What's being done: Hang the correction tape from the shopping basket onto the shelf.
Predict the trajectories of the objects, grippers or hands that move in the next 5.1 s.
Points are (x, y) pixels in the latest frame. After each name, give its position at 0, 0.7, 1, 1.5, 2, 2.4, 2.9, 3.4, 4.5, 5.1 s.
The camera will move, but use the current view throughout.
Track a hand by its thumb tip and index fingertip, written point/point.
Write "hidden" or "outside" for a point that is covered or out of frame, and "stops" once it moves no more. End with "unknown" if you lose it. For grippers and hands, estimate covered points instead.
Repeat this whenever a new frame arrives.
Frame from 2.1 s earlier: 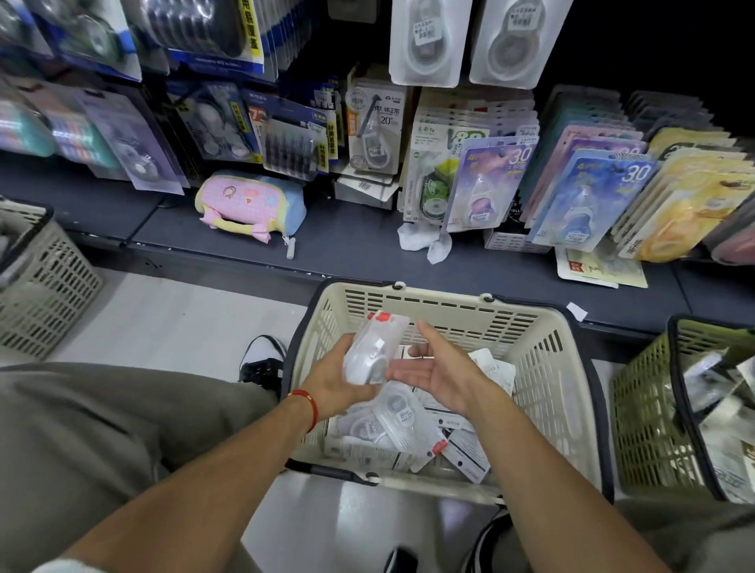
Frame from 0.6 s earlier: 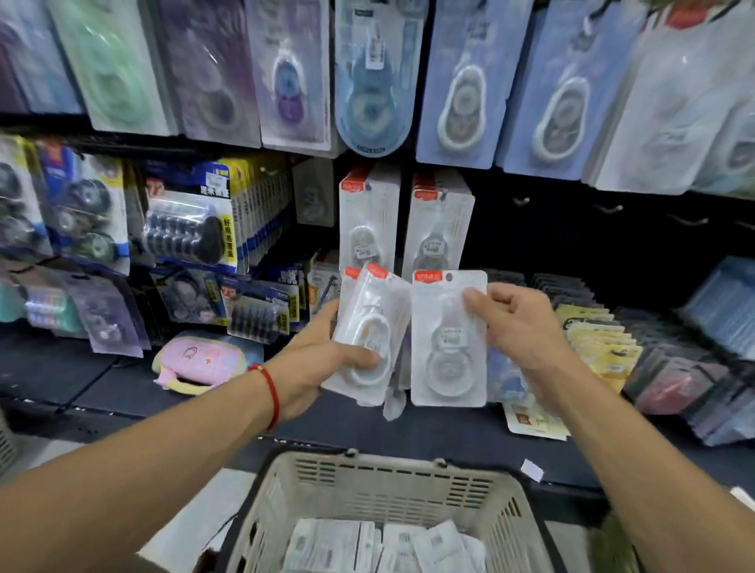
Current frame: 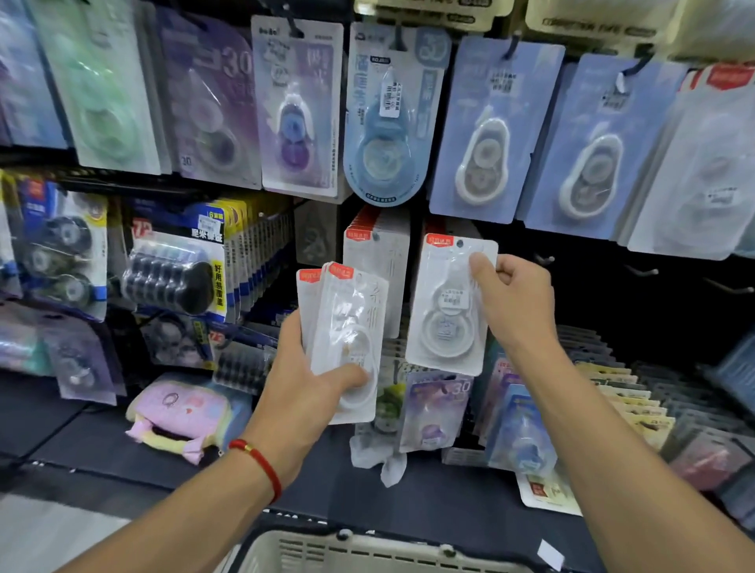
white correction tape pack with red label: (451, 304) (445, 292) (441, 287) (450, 281) hidden hidden hidden hidden hidden hidden
white correction tape pack with red label: (350, 338) (342, 344) (346, 349) (373, 356) (460, 318) (451, 310) (454, 294) stops
white correction tape pack with red label: hidden hidden hidden hidden (367, 361) (358, 353) (415, 368) (548, 314) (536, 284) hidden
white correction tape pack with red label: hidden hidden hidden hidden hidden hidden (366, 340) (395, 360) (470, 344) (540, 316)
left hand: (367, 376)/(337, 310) (356, 380)/(326, 319) (361, 385)/(333, 321) (399, 398)/(360, 323) (385, 375)/(359, 325) (378, 366)/(347, 313) (429, 390)/(396, 332) (413, 401)/(395, 331) (436, 407)/(426, 348) (403, 420)/(420, 373)
right hand: (474, 254)/(493, 291) (442, 324)/(449, 299) (449, 333)/(443, 294) (393, 355)/(403, 348) (474, 310)/(481, 296) (465, 307)/(483, 295) (433, 362)/(434, 363) (562, 307)/(556, 306) (484, 351)/(484, 336) (562, 309)/(549, 300)

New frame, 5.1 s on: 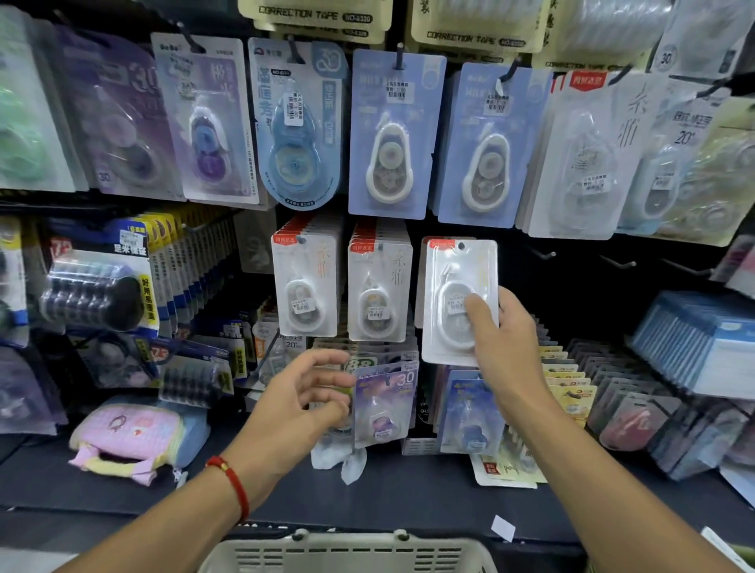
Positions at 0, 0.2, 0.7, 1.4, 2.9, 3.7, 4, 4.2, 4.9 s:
white correction tape pack with red label: (460, 302) (463, 304) (461, 293) (446, 288) stops
left hand: (336, 412)/(348, 365) (334, 416)/(347, 370) (332, 418)/(343, 374) (275, 530)/(296, 497) outside outside outside outside outside
right hand: (471, 294)/(464, 287) (475, 298)/(468, 292) (477, 287)/(468, 296) (458, 435)/(461, 452) outside outside outside outside outside

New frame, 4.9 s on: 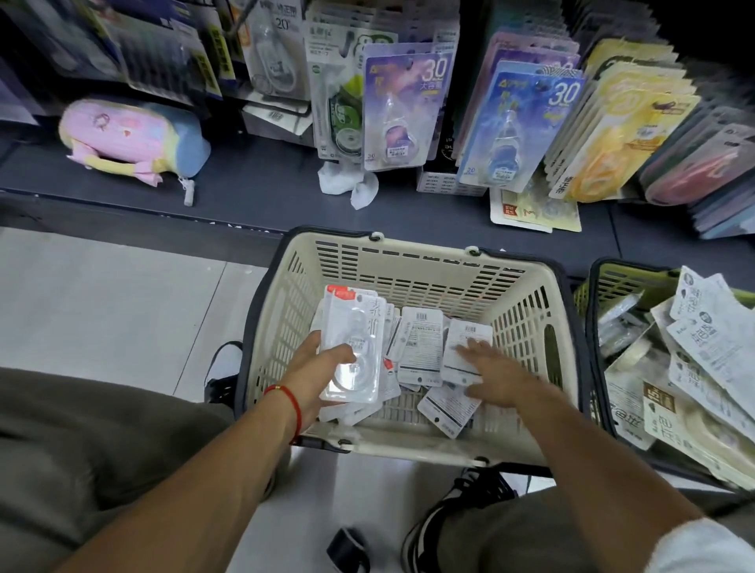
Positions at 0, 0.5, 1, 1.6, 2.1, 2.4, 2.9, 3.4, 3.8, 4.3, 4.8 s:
white correction tape pack with red label: hidden hidden hidden (449, 335) (500, 228) (516, 33) outside outside outside hidden hidden
white correction tape pack with red label: (466, 352) (388, 356) (345, 344) (354, 336) (417, 212) (404, 117) outside outside outside outside outside
white correction tape pack with red label: (352, 345) (362, 333) (316, 326) (324, 313) (384, 183) (358, 84) outside outside outside outside outside
white correction tape pack with red label: (368, 324) (351, 325) (302, 320) (308, 308) (361, 171) (327, 60) outside outside outside outside outside
left hand: (355, 358)/(351, 331) (385, 352)/(373, 336) (353, 352)/(331, 326) (361, 344)/(336, 312) (426, 224)/(412, 192) (477, 70)/(442, 15) outside outside outside outside outside
right hand: (466, 389)/(459, 343) (402, 308)/(407, 319) (428, 382)/(424, 331) (468, 312)/(458, 307) (529, 140)/(517, 164) outside outside outside outside outside outside/(526, 1)

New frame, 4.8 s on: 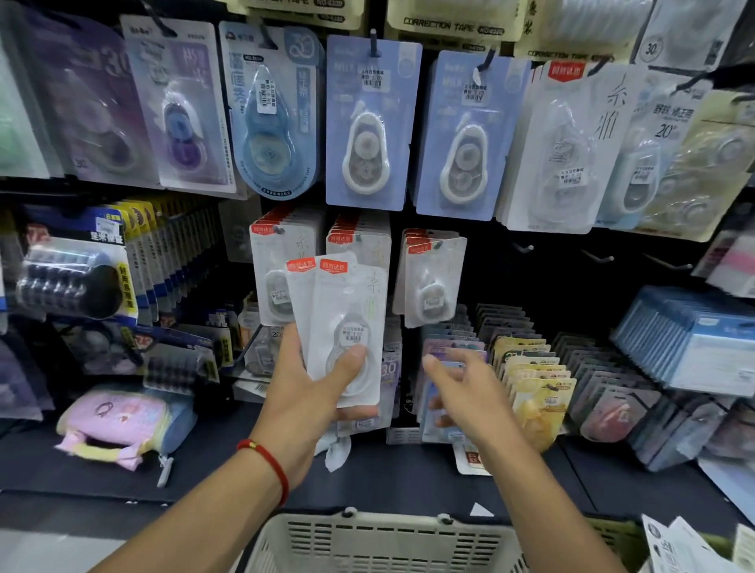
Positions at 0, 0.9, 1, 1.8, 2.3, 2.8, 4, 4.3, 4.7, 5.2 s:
white correction tape pack with red label: (347, 332) (441, 300) (441, 302) (446, 269) hidden hidden hidden hidden hidden hidden
white correction tape pack with red label: (301, 307) (345, 330) (345, 330) (405, 315) (438, 301) (426, 268) (417, 300) stops
left hand: (360, 350)/(338, 318) (358, 352)/(346, 322) (358, 353)/(346, 323) (387, 372)/(375, 322) (393, 389)/(396, 324) (366, 369)/(368, 306) outside outside outside outside
right hand: (425, 354)/(437, 348) (460, 296)/(459, 290) (460, 296)/(458, 290) (412, 335)/(416, 326) (451, 308)/(456, 301) (414, 334)/(412, 290) outside outside outside outside

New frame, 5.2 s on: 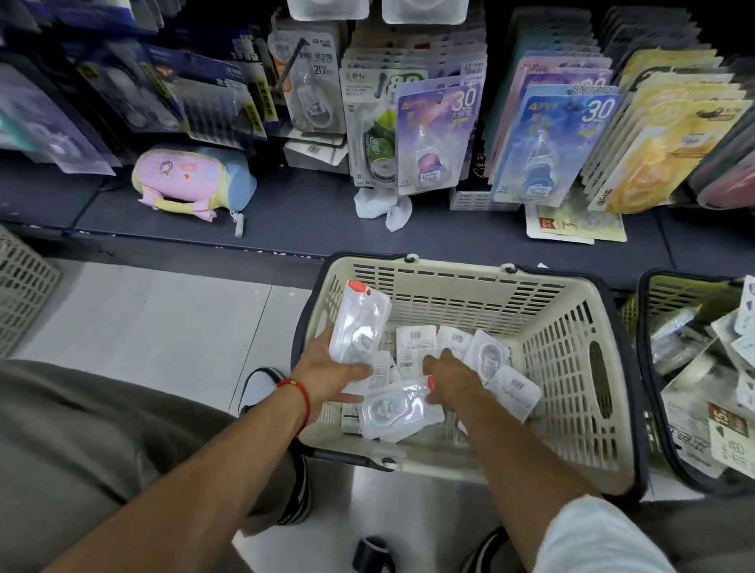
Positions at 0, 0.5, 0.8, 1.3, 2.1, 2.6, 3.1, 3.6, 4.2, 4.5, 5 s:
white correction tape pack with red label: (510, 396) (510, 396) (510, 396) (488, 393) (539, 138) outside outside outside hidden hidden hidden
white correction tape pack with red label: (399, 406) (453, 371) (423, 369) (397, 357) (450, 183) outside outside outside outside outside outside
white correction tape pack with red label: (360, 325) (388, 332) (394, 340) (370, 330) (409, 165) outside outside outside outside outside outside
left hand: (373, 371)/(365, 333) (388, 353)/(387, 332) (422, 387)/(414, 354) (402, 370)/(392, 347) (474, 212)/(454, 167) outside outside outside outside outside outside
right hand: (427, 399)/(428, 370) (456, 332)/(450, 321) (442, 323)/(445, 317) (504, 411)/(487, 382) (529, 181)/(520, 167) outside outside outside outside outside (458, 8)/(468, 8)

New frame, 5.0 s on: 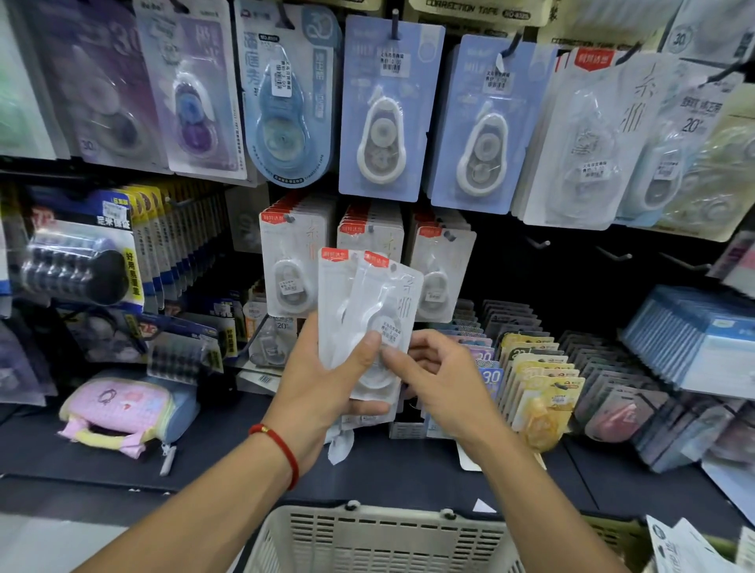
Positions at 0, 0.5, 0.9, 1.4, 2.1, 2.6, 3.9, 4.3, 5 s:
white correction tape pack with red label: (380, 326) (450, 294) (443, 277) hidden hidden hidden hidden hidden hidden
white correction tape pack with red label: (334, 301) (349, 315) (359, 315) (445, 296) (444, 279) (431, 253) hidden hidden hidden
left hand: (379, 334)/(363, 305) (361, 337)/(352, 306) (366, 343)/(362, 306) (385, 365)/(381, 320) (371, 371)/(379, 312) (362, 377)/(377, 315) outside outside outside
right hand: (385, 347)/(391, 341) (463, 302)/(466, 294) (439, 335)/(450, 335) (455, 309)/(458, 304) (421, 344)/(425, 307) (422, 314)/(418, 274) outside outside outside

